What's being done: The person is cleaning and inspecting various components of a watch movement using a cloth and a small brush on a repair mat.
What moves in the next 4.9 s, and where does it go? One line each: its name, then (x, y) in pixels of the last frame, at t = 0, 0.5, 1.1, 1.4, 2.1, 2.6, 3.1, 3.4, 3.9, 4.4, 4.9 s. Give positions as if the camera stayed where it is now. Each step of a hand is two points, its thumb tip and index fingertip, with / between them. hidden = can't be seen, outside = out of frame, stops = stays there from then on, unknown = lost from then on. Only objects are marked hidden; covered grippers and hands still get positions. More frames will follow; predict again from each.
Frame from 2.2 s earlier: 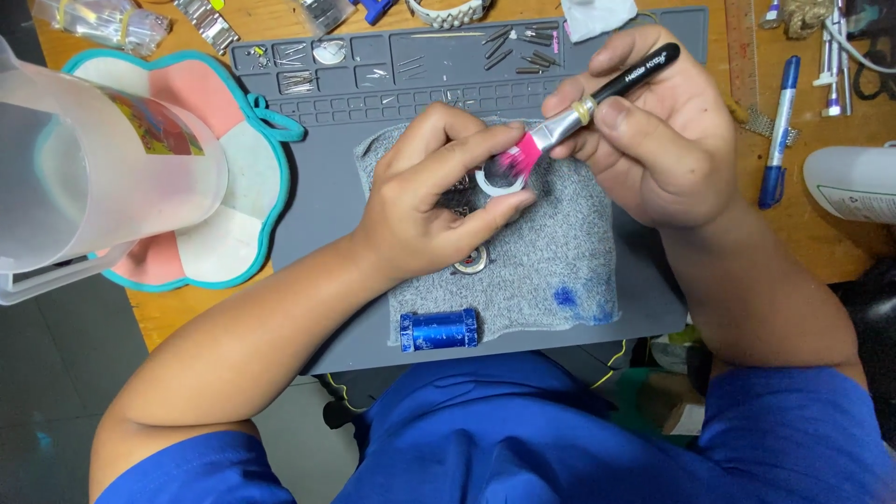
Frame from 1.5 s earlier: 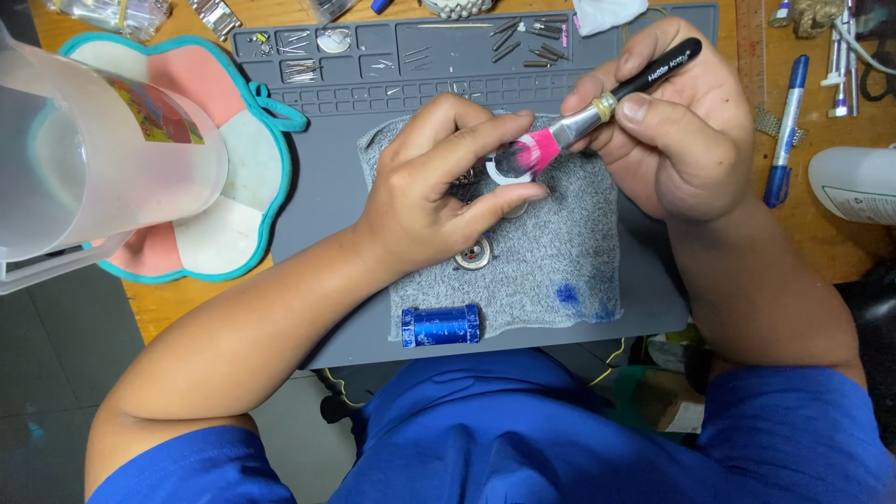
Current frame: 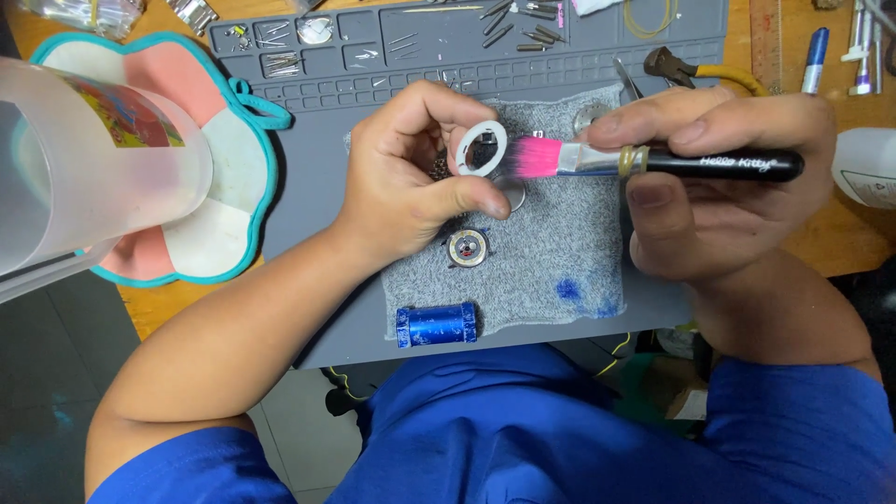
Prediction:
pink-bristled brush with black handle: (648, 161) (614, 160) (602, 121) (624, 87) (626, 64) (607, 89) (603, 104) (669, 118) (642, 134) (578, 175) (610, 158)
white plastic ring: (482, 148) (485, 161) (487, 153) (506, 136) (494, 136) (497, 142) (494, 140) (490, 140) (459, 165) (493, 175) (534, 150)
left hand: (504, 206)/(483, 131) (520, 223)/(486, 138) (538, 204)/(491, 116) (528, 179)/(497, 98) (518, 176)/(478, 110) (520, 178)/(485, 117) (520, 178)/(480, 111) (520, 184)/(467, 117) (510, 159)/(511, 139) (500, 176)/(523, 164) (510, 164)/(520, 144)
right hand: (648, 176)/(700, 139) (617, 175)/(668, 138) (617, 124)/(653, 87) (644, 82)/(662, 49) (657, 60)/(647, 30) (635, 83)/(638, 48) (633, 101)/(647, 66) (688, 118)/(722, 87) (638, 148)/(693, 113) (539, 179)/(533, 142) (541, 140)/(532, 132)

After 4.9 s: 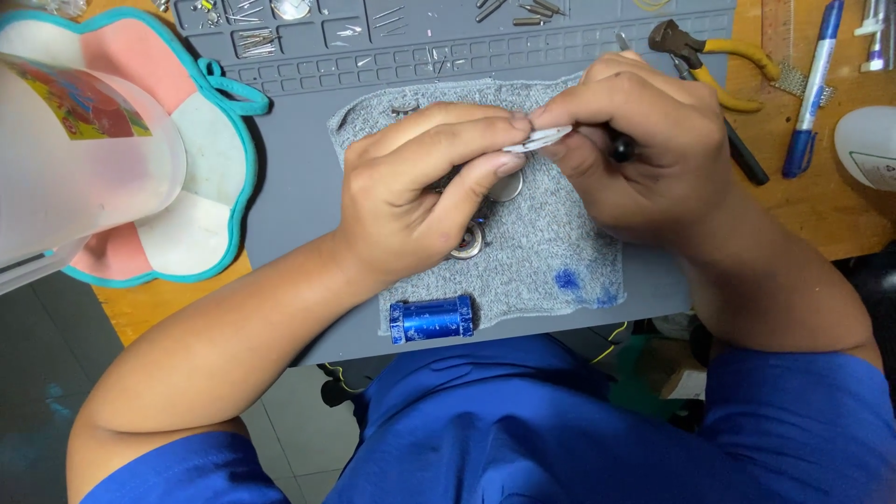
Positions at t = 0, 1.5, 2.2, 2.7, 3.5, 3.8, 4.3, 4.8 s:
pink-bristled brush with black handle: (620, 146) (696, 83) (693, 52) (676, 56) (696, 59) (682, 65) (669, 90) (647, 111)
white plastic ring: (538, 139) (516, 123) (518, 112) (515, 108) (517, 108) (517, 113) (511, 113) (507, 122)
left hand: (512, 155)/(522, 132) (512, 158)/(506, 113) (519, 154)/(469, 34) (513, 145)/(469, 34) (511, 151)/(473, 39) (513, 148)/(480, 49) (519, 149)/(498, 64) (522, 157)/(503, 92)
right hand: (545, 126)/(535, 118) (808, 55)/(726, 43) (787, 21)/(708, 18) (750, 23)/(690, 29) (757, 33)/(705, 25) (757, 27)/(704, 25) (755, 69)/(707, 39) (707, 95)/(670, 69)

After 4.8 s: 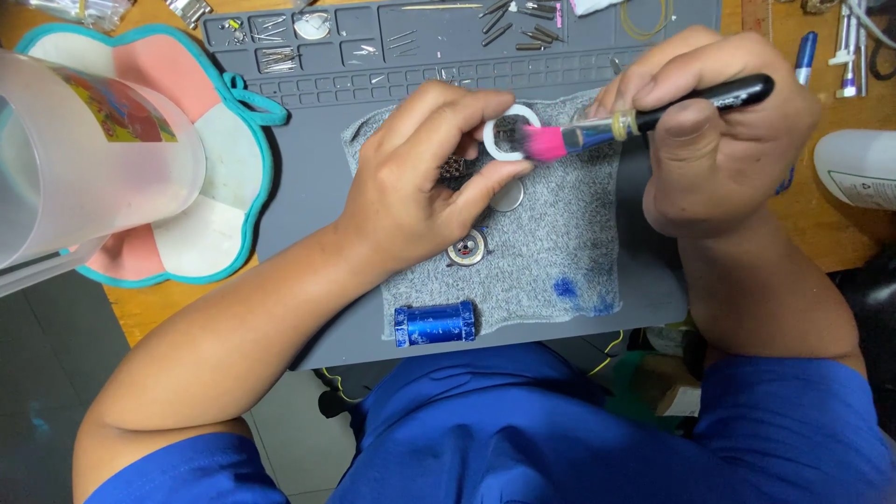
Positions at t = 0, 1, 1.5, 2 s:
pink-bristled brush with black handle: (637, 123) (621, 152) (612, 150) (620, 152)
white plastic ring: (511, 133) (505, 149) stops
left hand: (524, 165)/(508, 105) (535, 189)/(484, 133) (536, 190)/(483, 134) (538, 179)/(497, 127)
right hand: (688, 108)/(657, 88) (693, 169)/(660, 127) (682, 154)/(650, 120) (650, 186)/(630, 142)

